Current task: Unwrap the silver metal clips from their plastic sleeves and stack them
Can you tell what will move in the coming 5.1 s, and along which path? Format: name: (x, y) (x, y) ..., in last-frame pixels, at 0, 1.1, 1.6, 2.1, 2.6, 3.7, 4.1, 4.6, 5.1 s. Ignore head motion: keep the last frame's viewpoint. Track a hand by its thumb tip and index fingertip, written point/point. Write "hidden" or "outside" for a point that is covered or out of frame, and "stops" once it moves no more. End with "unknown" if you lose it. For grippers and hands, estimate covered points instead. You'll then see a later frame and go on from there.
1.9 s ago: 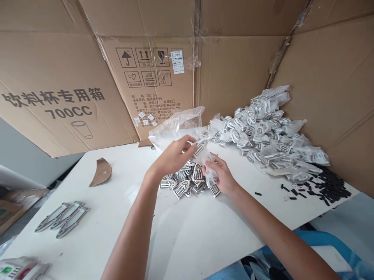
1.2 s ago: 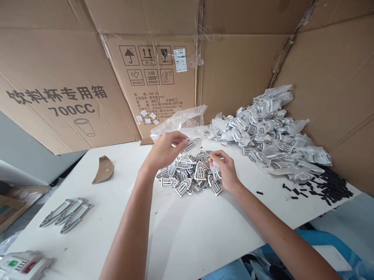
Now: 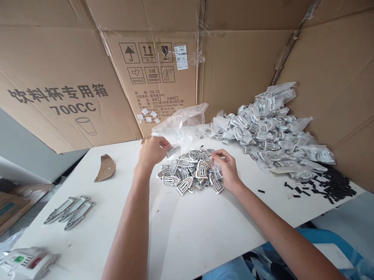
left hand: (169, 147)/(170, 150) (160, 150)/(167, 148) (169, 154)/(169, 152) (167, 151)/(168, 148) (164, 150)/(168, 148) (167, 154)/(168, 151) (167, 154)/(169, 148) (166, 152)/(169, 149) (165, 150)/(169, 150)

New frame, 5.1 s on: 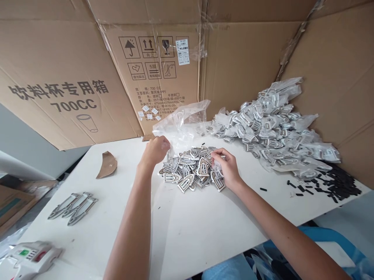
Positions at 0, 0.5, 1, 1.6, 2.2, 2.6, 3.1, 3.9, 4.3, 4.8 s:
silver metal clip: hidden hidden hidden hidden hidden hidden (216, 159) (208, 158) (205, 157) (207, 152)
clear plastic sleeve: (217, 166) (217, 166) (217, 166) (217, 166) (217, 166) (217, 166) (215, 156) (203, 152) (202, 153) (208, 153)
left hand: (166, 147)/(169, 148) (165, 146)/(169, 146) (162, 144)/(165, 143) (161, 147)/(164, 147) (157, 146)/(159, 143) (156, 137)/(157, 135) (184, 140)/(192, 142) (197, 138)/(197, 143) (195, 138)/(192, 138) (209, 156)/(203, 153)
right hand: (211, 153)/(214, 157) (211, 153)/(214, 156) (211, 153)/(214, 157) (211, 153)/(214, 157) (211, 153)/(214, 156) (211, 152)/(215, 157) (220, 157)/(217, 146) (211, 157)/(208, 148) (209, 157)/(209, 149) (210, 155)/(213, 143)

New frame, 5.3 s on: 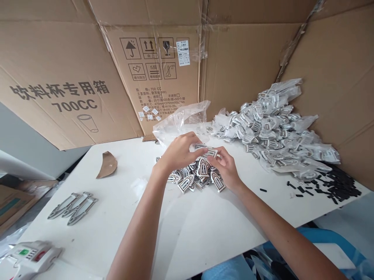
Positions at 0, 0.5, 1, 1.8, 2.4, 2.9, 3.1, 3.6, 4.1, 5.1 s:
silver metal clip: (207, 152) (207, 151) (204, 146) (197, 149) hidden hidden hidden hidden hidden hidden
silver metal clip: hidden hidden hidden hidden hidden hidden hidden (244, 138) (208, 146) (212, 152)
clear plastic sleeve: (209, 152) (209, 152) (211, 155) (204, 156) (174, 145) (169, 131) (173, 134) (179, 133) hidden hidden
clear plastic sleeve: hidden hidden hidden hidden hidden hidden hidden (239, 134) (213, 141) (219, 157)
left hand: (207, 148)/(203, 150) (207, 144)/(202, 150) (204, 141)/(200, 147) (195, 143)/(194, 146) (167, 136)/(166, 140) (154, 128)/(154, 124) (155, 132)/(163, 131) (172, 134)/(174, 134) (191, 143)/(195, 143) (216, 158)/(209, 153)
right hand: (208, 157)/(212, 157) (208, 160)/(209, 149) (210, 154)/(217, 156) (209, 158)/(211, 151) (207, 159)/(207, 151) (226, 144)/(229, 143) (232, 145)/(234, 141) (238, 139)/(240, 138) (212, 147)/(214, 144) (211, 154)/(213, 146)

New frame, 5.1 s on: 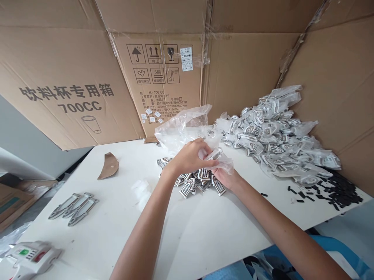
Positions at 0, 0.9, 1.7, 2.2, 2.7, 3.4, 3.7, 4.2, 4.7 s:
silver metal clip: (214, 155) (204, 149) (173, 146) (177, 149) (178, 149) hidden hidden hidden hidden
silver metal clip: hidden hidden hidden hidden hidden (248, 141) (231, 143) (219, 147) (211, 159)
clear plastic sleeve: (221, 160) (208, 159) (184, 142) (185, 141) (184, 141) (170, 133) (166, 128) (180, 125) hidden
clear plastic sleeve: hidden hidden hidden hidden hidden (245, 140) (228, 141) (214, 144) (207, 155)
left hand: (218, 162)/(210, 156) (207, 151)/(201, 149) (174, 146)/(173, 147) (173, 147)/(176, 151) (176, 146)/(175, 147) (166, 137)/(169, 140) (162, 131)/(165, 133) (169, 131)/(177, 131) (214, 162)/(214, 151)
right hand: (212, 157)/(214, 149) (210, 155)/(212, 148) (232, 146)/(232, 147) (241, 151)/(244, 148) (244, 148)/(250, 142) (251, 144)/(252, 136) (236, 143)/(238, 139) (224, 147)/(226, 141) (215, 155)/(215, 149)

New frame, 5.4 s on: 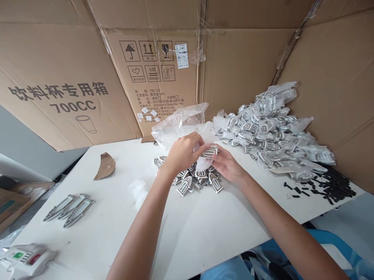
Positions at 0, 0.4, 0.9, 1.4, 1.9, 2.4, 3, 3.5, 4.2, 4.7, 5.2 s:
silver metal clip: (210, 152) (207, 155) (203, 149) (173, 136) (173, 146) (173, 145) hidden hidden hidden hidden hidden
silver metal clip: hidden hidden hidden hidden hidden hidden hidden hidden hidden (243, 146) (226, 149)
clear plastic sleeve: (205, 161) (206, 165) (207, 164) (174, 127) (169, 129) (170, 128) (171, 132) (183, 143) (185, 140) (184, 143) hidden
left hand: (209, 144)/(203, 150) (210, 148)/(203, 152) (204, 149)/(200, 149) (173, 135)/(171, 136) (167, 141)/(170, 143) (168, 134)/(167, 142) (160, 125)/(162, 134) (165, 129)/(166, 130) (171, 135)/(177, 140) (173, 140)/(176, 138) (181, 138)/(187, 139)
right hand: (212, 155)/(208, 146) (208, 157)/(207, 148) (206, 159)/(207, 146) (213, 148)/(216, 146) (229, 146)/(229, 145) (239, 148)/(240, 146) (240, 147)/(243, 142) (241, 147)/(242, 142) (243, 144)/(244, 141) (242, 148)/(239, 145) (228, 141)/(228, 139)

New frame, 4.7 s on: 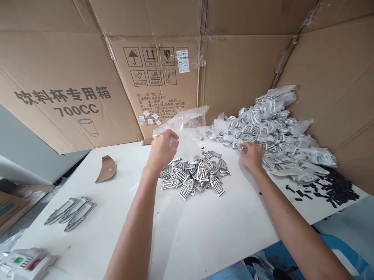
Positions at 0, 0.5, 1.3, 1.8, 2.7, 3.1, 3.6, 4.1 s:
silver metal clip: (244, 149) (228, 151) (208, 162) (210, 155) (209, 155) (205, 151) (188, 144) (183, 149)
clear plastic sleeve: hidden (230, 144) (204, 154) (208, 146) (210, 144) (205, 137) (189, 135) (184, 139)
left hand: (175, 143)/(178, 141) (183, 141)/(189, 141) (200, 140)/(195, 153) (194, 134)/(191, 139) (210, 152)/(204, 156) (204, 145)/(200, 152) (185, 138)/(185, 144) (178, 141)/(180, 144)
right hand: (243, 150)/(240, 147) (230, 143)/(229, 142) (210, 160)/(208, 148) (216, 149)/(216, 154) (217, 149)/(216, 163) (207, 158)/(212, 152) (221, 151)/(221, 149) (238, 148)/(240, 142)

